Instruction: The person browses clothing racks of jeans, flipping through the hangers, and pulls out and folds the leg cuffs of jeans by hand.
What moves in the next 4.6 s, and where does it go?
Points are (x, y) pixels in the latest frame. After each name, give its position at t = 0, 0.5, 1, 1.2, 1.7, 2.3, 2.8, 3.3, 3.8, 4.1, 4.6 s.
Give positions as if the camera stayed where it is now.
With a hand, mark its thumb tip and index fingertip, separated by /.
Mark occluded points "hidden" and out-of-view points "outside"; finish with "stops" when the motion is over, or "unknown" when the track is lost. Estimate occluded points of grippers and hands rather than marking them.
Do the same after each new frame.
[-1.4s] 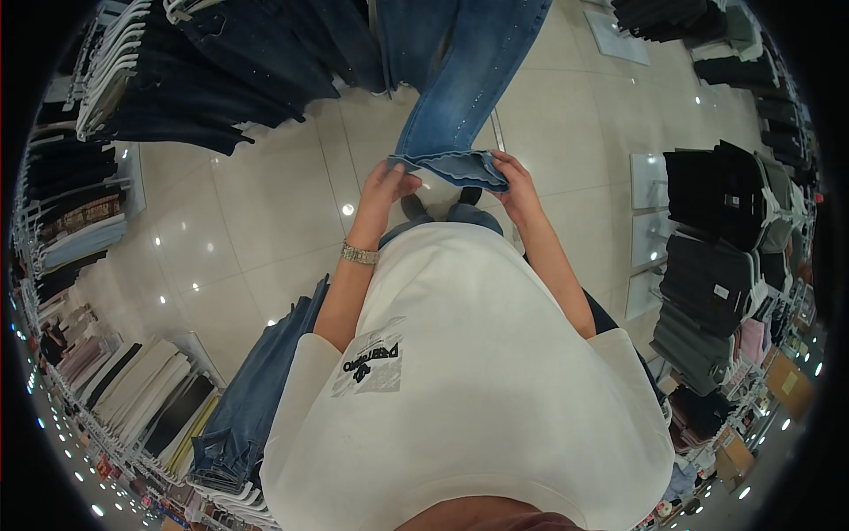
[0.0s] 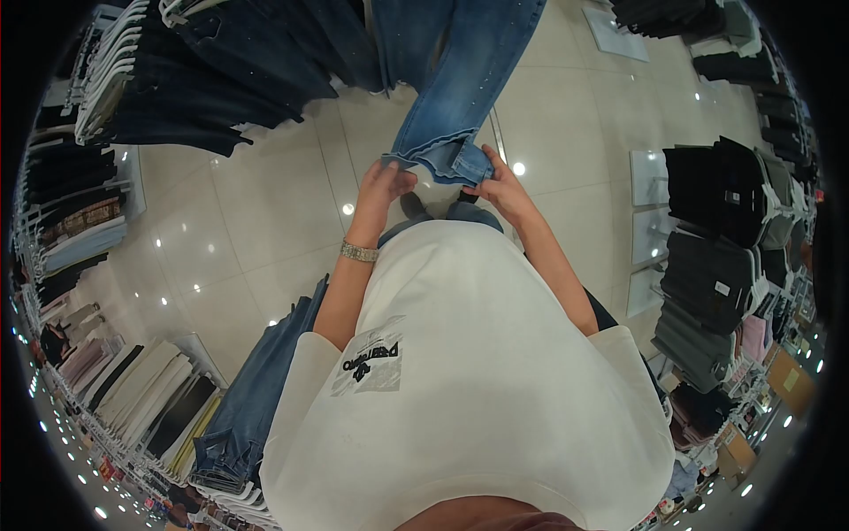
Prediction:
right hand: (481, 187)/(481, 150) (484, 181)/(486, 148) (484, 175)/(487, 147) (481, 175)/(488, 147) (484, 173)/(483, 152) (485, 174)/(484, 152) (484, 186)/(487, 151) (491, 176)/(499, 148) (493, 157)/(488, 151) (497, 151)/(487, 158) (500, 145)/(490, 151)

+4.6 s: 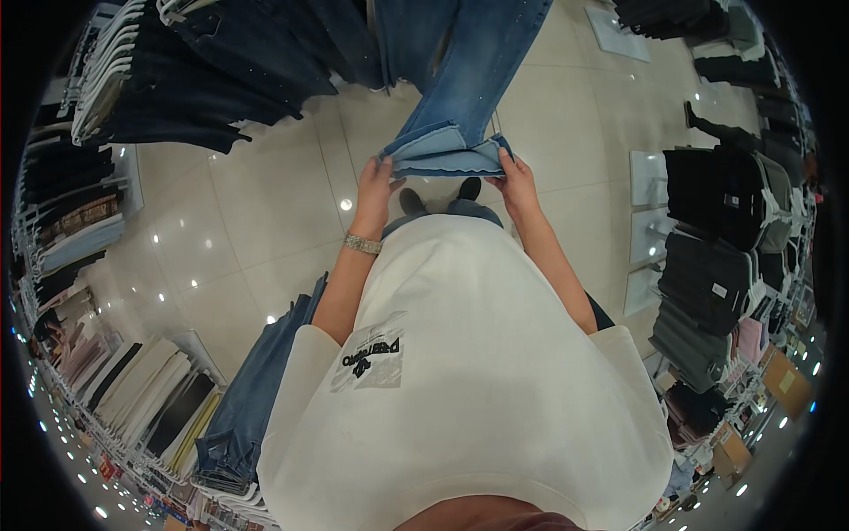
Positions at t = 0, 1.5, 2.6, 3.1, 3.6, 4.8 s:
blue jeans on a white clip hanger: (470, 74) (467, 62) (492, 70) (498, 54) (509, 52) (495, 71)
left hand: (387, 157)/(394, 155) (351, 131)/(365, 125) (407, 154)/(412, 149) (441, 156)/(447, 152) (434, 163)/(441, 155) (419, 211)/(419, 196)
right hand: (503, 148)/(493, 154) (516, 117)/(498, 110) (517, 165)/(511, 150) (541, 144)/(538, 138) (556, 122)/(544, 113) (534, 187)/(521, 178)

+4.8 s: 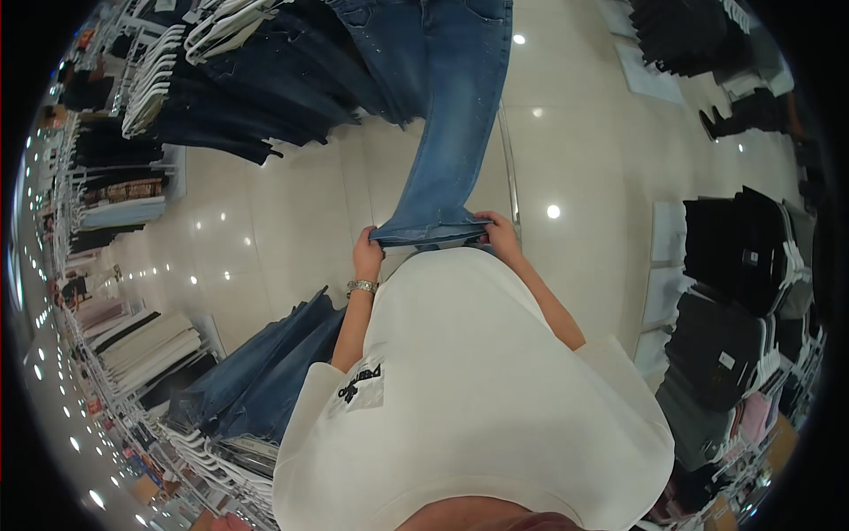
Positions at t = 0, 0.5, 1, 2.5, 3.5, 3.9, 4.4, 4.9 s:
blue jeans on a white clip hanger: (455, 113) (465, 88) (458, 87) (417, 103) (417, 113) (431, 91) (428, 31) (426, 26)
left hand: (373, 242)/(377, 228) (391, 212)/(398, 198) (402, 216)/(409, 223) (352, 188)/(366, 185) (341, 192)/(357, 191) (352, 188)/(359, 186) (334, 84)/(334, 78) (364, 30)/(359, 21)
right hand: (488, 230)/(476, 219) (456, 211)/(452, 200) (431, 221)/(429, 209) (409, 198)/(395, 213) (402, 194)/(394, 186) (421, 177)/(417, 170) (425, 107)/(416, 109) (434, 78)/(424, 80)

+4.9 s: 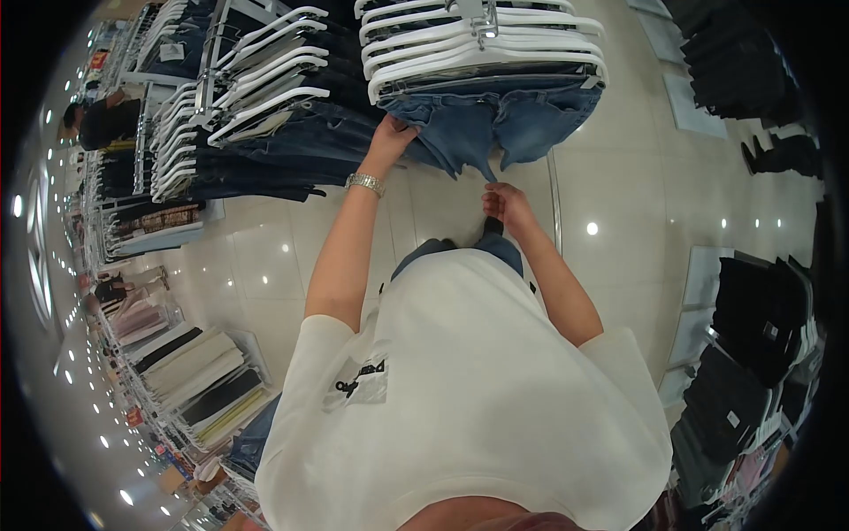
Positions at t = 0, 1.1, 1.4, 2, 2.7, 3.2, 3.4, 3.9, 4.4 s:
blue jeans on a white clip hanger: (491, 122) (494, 153) (505, 177) (476, 176) (454, 206) (453, 196) (450, 207) (448, 208) (438, 200)
left hand: (419, 129)/(411, 110) (455, 214)/(453, 206) (464, 244)/(459, 238) (453, 251)/(454, 249) (416, 275)/(426, 262) (406, 258)/(416, 252) (404, 259)/(414, 252) (398, 258)/(410, 248) (392, 258)/(404, 252)
right hand: (498, 188)/(487, 187) (450, 219)/(461, 202) (461, 232)/(474, 221) (446, 275)/(452, 267) (457, 280)/(454, 271) (473, 270)/(465, 264) (466, 280)/(457, 271) (466, 273)/(458, 264) (460, 265)/(447, 258)

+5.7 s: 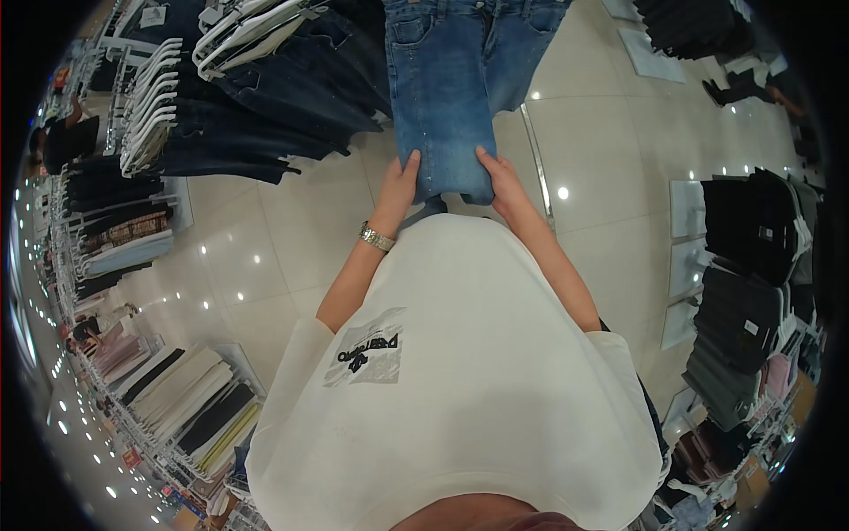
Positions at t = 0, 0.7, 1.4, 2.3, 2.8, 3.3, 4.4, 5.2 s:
left hand: (416, 151)/(424, 156) (412, 144)/(423, 144) (429, 162)/(437, 169) (402, 151)/(416, 152) (421, 177)/(429, 183) (405, 161)/(419, 161) (433, 170)/(444, 179) (416, 150)/(426, 151)
right hand: (480, 147)/(468, 153) (467, 173)/(461, 174) (479, 155)/(467, 160) (462, 178)/(454, 181) (478, 160)/(463, 164) (456, 184)/(451, 185) (491, 141)/(469, 151) (472, 164)/(462, 172)

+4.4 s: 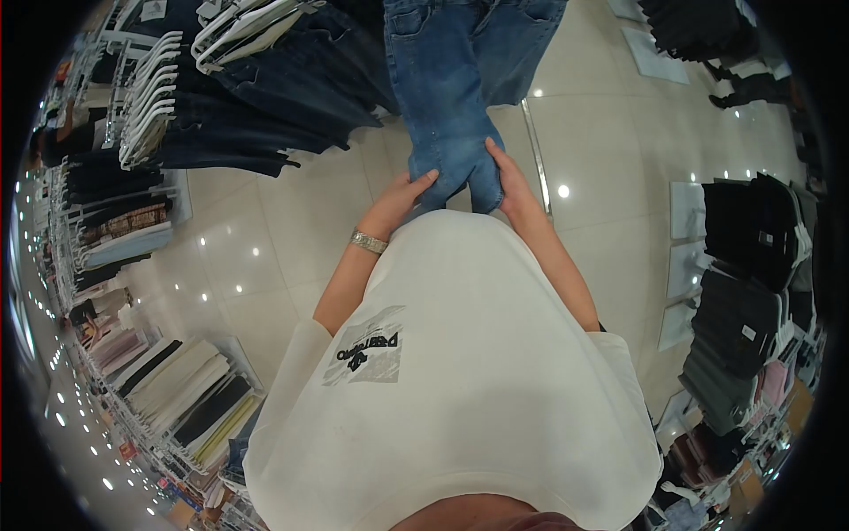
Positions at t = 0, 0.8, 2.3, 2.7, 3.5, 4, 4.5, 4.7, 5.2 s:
blue jeans on a white clip hanger: (448, 96) (445, 92) (436, 98) (435, 99) (440, 104) (430, 105) (431, 104) (437, 102) (439, 99)
left hand: (429, 166)/(441, 175) (413, 146)/(423, 146) (405, 154)/(417, 151) (401, 150)/(409, 147) (425, 172)/(435, 166) (386, 149)/(401, 141) (389, 144)/(402, 140) (398, 151)/(414, 151) (412, 156)/(426, 156)
right hand: (489, 138)/(466, 147) (468, 161)/(459, 168) (455, 167)/(449, 166) (467, 151)/(456, 161) (497, 129)/(469, 133) (461, 164)/(452, 167) (487, 144)/(472, 153) (502, 139)/(482, 147) (499, 135)/(478, 137)

